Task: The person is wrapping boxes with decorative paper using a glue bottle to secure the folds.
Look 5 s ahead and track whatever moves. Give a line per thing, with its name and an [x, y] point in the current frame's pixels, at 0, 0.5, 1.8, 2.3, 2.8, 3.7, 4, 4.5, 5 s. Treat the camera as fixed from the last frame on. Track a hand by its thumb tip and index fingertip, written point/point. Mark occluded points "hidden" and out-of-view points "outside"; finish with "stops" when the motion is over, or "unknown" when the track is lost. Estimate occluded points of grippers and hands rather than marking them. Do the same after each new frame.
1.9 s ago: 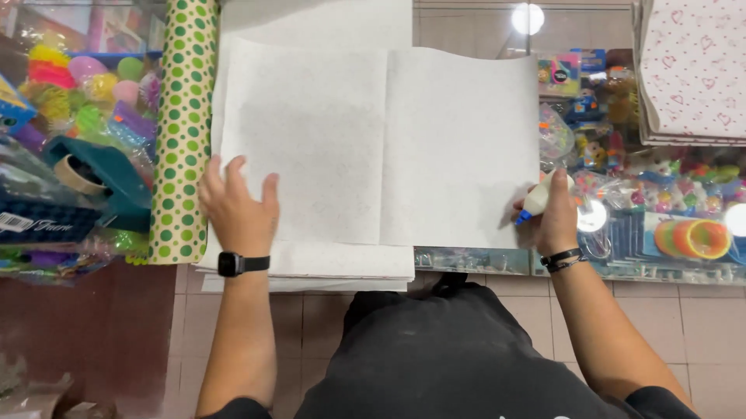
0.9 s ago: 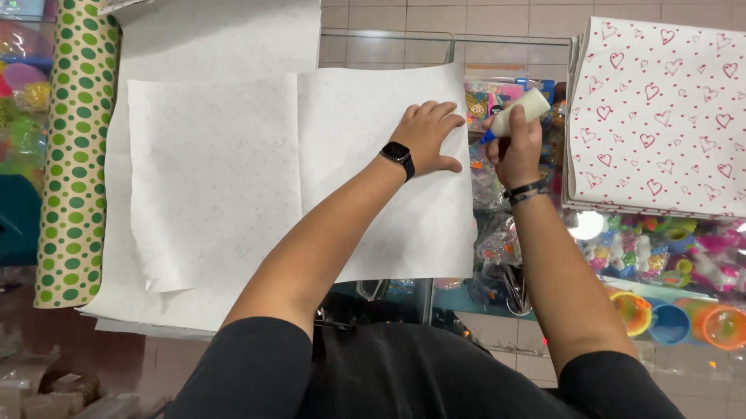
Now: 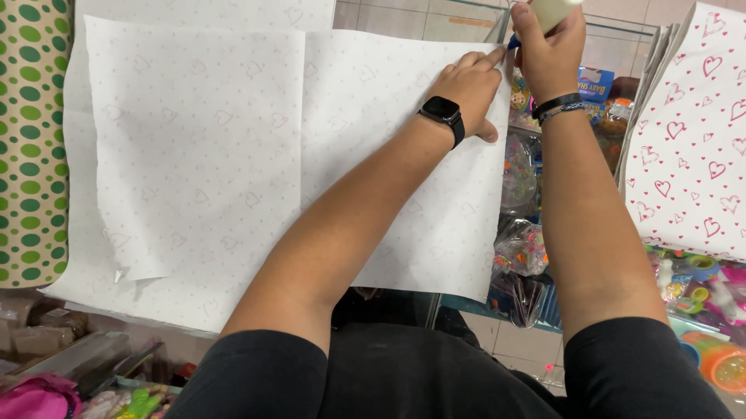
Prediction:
white glue bottle with blue cap: [545, 14] [546, 42] [539, 213] [534, 271] [566, 290] [526, 362] outside outside [570, 366]
right hand: [519, 6]/[532, 11] [520, 37]/[529, 45] [514, 204]/[512, 212] [509, 261]/[510, 262] [564, 277]/[543, 281] [535, 356]/[515, 341] outside/[549, 401] outside [577, 371]/[552, 345]

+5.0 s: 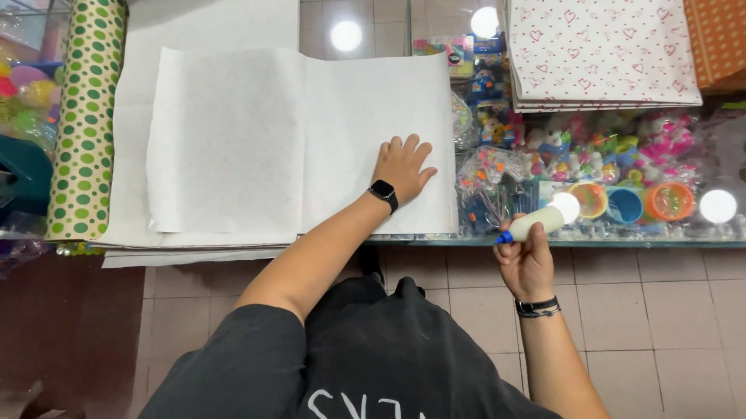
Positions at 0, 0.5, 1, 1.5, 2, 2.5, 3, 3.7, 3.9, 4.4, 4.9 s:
white glue bottle with blue cap: [534, 225] [509, 77] [469, 41] [475, 49] [494, 54] [514, 148] [535, 194] [542, 197] [554, 198] [550, 203] [546, 202]
heart-print wrapping paper sheet with white back: [303, 143] [303, 143] [303, 143] [303, 143] [303, 143] [303, 143] [293, 144] [310, 149] [310, 143] [341, 117] [359, 132]
left hand: [436, 169]/[428, 149] [448, 145]/[443, 88] [450, 150]/[443, 85] [450, 151]/[442, 90] [450, 150]/[443, 90] [448, 143]/[440, 82] [396, 241]/[389, 184] [405, 239]/[392, 204] [415, 211]/[395, 182] [460, 132]/[430, 112] [332, 78]/[296, 53]
right hand: [539, 224]/[516, 215] [506, 68]/[499, 72] [452, 43]/[460, 47] [462, 46]/[467, 52] [499, 42]/[489, 55] [527, 141]/[503, 147] [547, 187]/[520, 188] [562, 190]/[528, 187] [576, 194]/[539, 189] [568, 195]/[537, 192] [563, 196]/[534, 192]

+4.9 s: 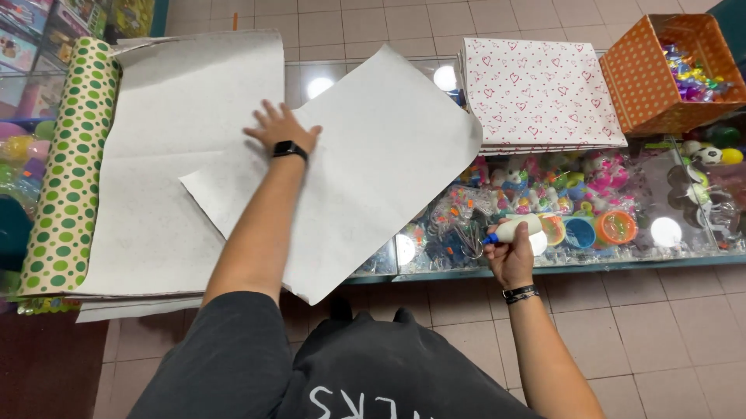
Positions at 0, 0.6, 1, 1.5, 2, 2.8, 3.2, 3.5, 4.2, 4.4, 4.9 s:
white glue bottle with blue cap: [514, 229] [509, 222] [507, 223] [509, 225] [517, 281] [535, 364] [541, 292] [550, 242] [524, 180] [507, 128] [460, 63]
heart-print wrapping paper sheet with white back: [338, 175] [352, 180] [328, 175] [362, 184] [365, 190] [370, 188] [378, 181] [383, 179] [381, 176] [373, 178] [373, 178]
left hand: [315, 127]/[281, 106] [246, 176]/[231, 178] [217, 227]/[216, 234] [278, 265]/[275, 256] [275, 249]/[275, 237] [313, 262]/[293, 236] [405, 275]/[394, 236] [453, 285]/[450, 230] [448, 230]/[434, 198] [441, 167]/[430, 142] [441, 113]/[433, 78]
right hand: [528, 222]/[502, 221] [523, 215]/[498, 215] [518, 216]/[494, 217] [520, 218]/[496, 218] [530, 271]/[506, 268] [548, 360]/[524, 349] [559, 285]/[530, 280] [565, 234]/[537, 236] [535, 170]/[510, 176] [519, 116]/[496, 124] [452, 56]/[459, 58]

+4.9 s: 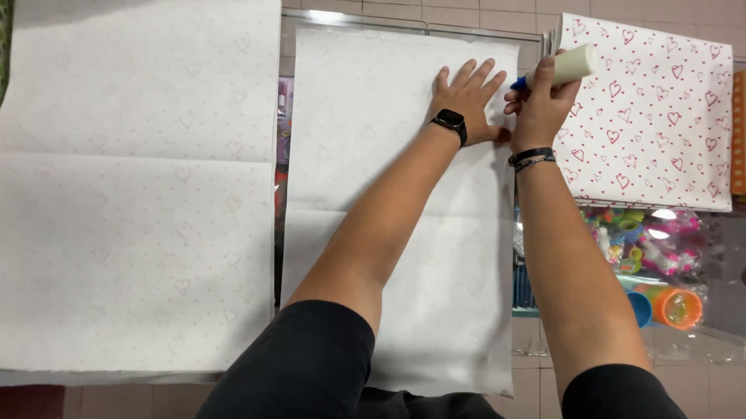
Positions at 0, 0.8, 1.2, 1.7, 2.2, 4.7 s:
white glue bottle with blue cap: [557, 68] [547, 29] [547, 46] [550, 82] [551, 120] [569, 301]
left hand: [505, 132]/[503, 73] [507, 142]/[499, 62] [500, 138]/[500, 59] [503, 147]/[500, 58] [500, 157]/[500, 60] unknown
right hand: [552, 58]/[556, 53] [527, 19]/[543, 27] [532, 33]/[541, 46] [535, 70]/[543, 81] [536, 109]/[543, 120] [570, 301]/[552, 292]

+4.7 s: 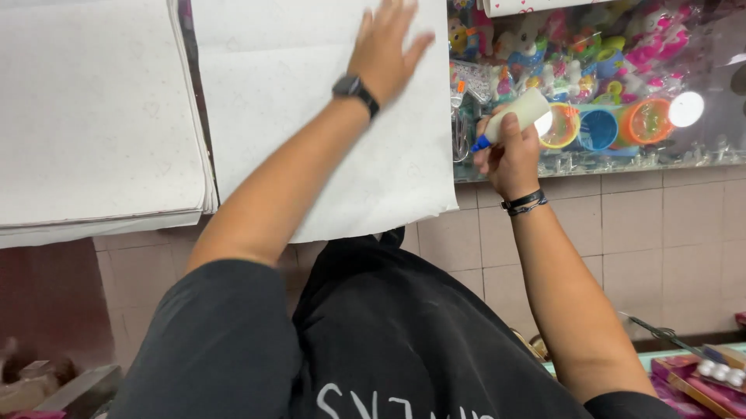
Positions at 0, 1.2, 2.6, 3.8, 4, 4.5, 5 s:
white glue bottle with blue cap: [513, 118] [513, 67] [492, 85] [511, 131] [534, 121] [599, 95] [618, 101]
heart-print wrapping paper sheet with white back: hidden outside [326, 33] [326, 33] [326, 33] outside outside
right hand: [512, 113]/[497, 115] [508, 69]/[509, 58] [469, 80]/[480, 71] [512, 137]/[501, 133] [550, 121]/[521, 123] [584, 105]/[601, 112] [552, 109]/[586, 94]

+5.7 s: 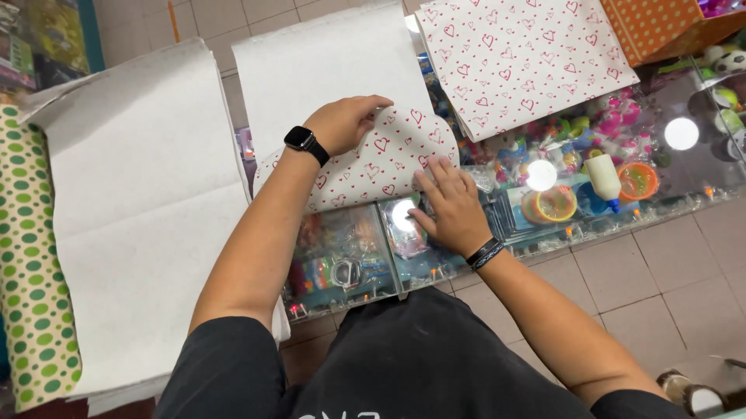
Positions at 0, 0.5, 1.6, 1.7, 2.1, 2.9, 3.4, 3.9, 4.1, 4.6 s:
heart-print wrapping paper sheet with white back: [340, 107] [340, 110] [336, 118] stops
left hand: [369, 124]/[387, 103] [366, 130]/[381, 114] [429, 147]/[433, 138] [430, 146]/[432, 135] [429, 146]/[433, 130] [426, 152]/[434, 134] [427, 154]/[433, 132] [428, 158]/[430, 132] [428, 159]/[431, 130] [433, 167]/[431, 129]
right hand: [409, 208]/[416, 172] [395, 209]/[406, 171] [396, 204]/[403, 176] [397, 203]/[403, 177] [399, 202]/[404, 178] [397, 203]/[405, 180] stops

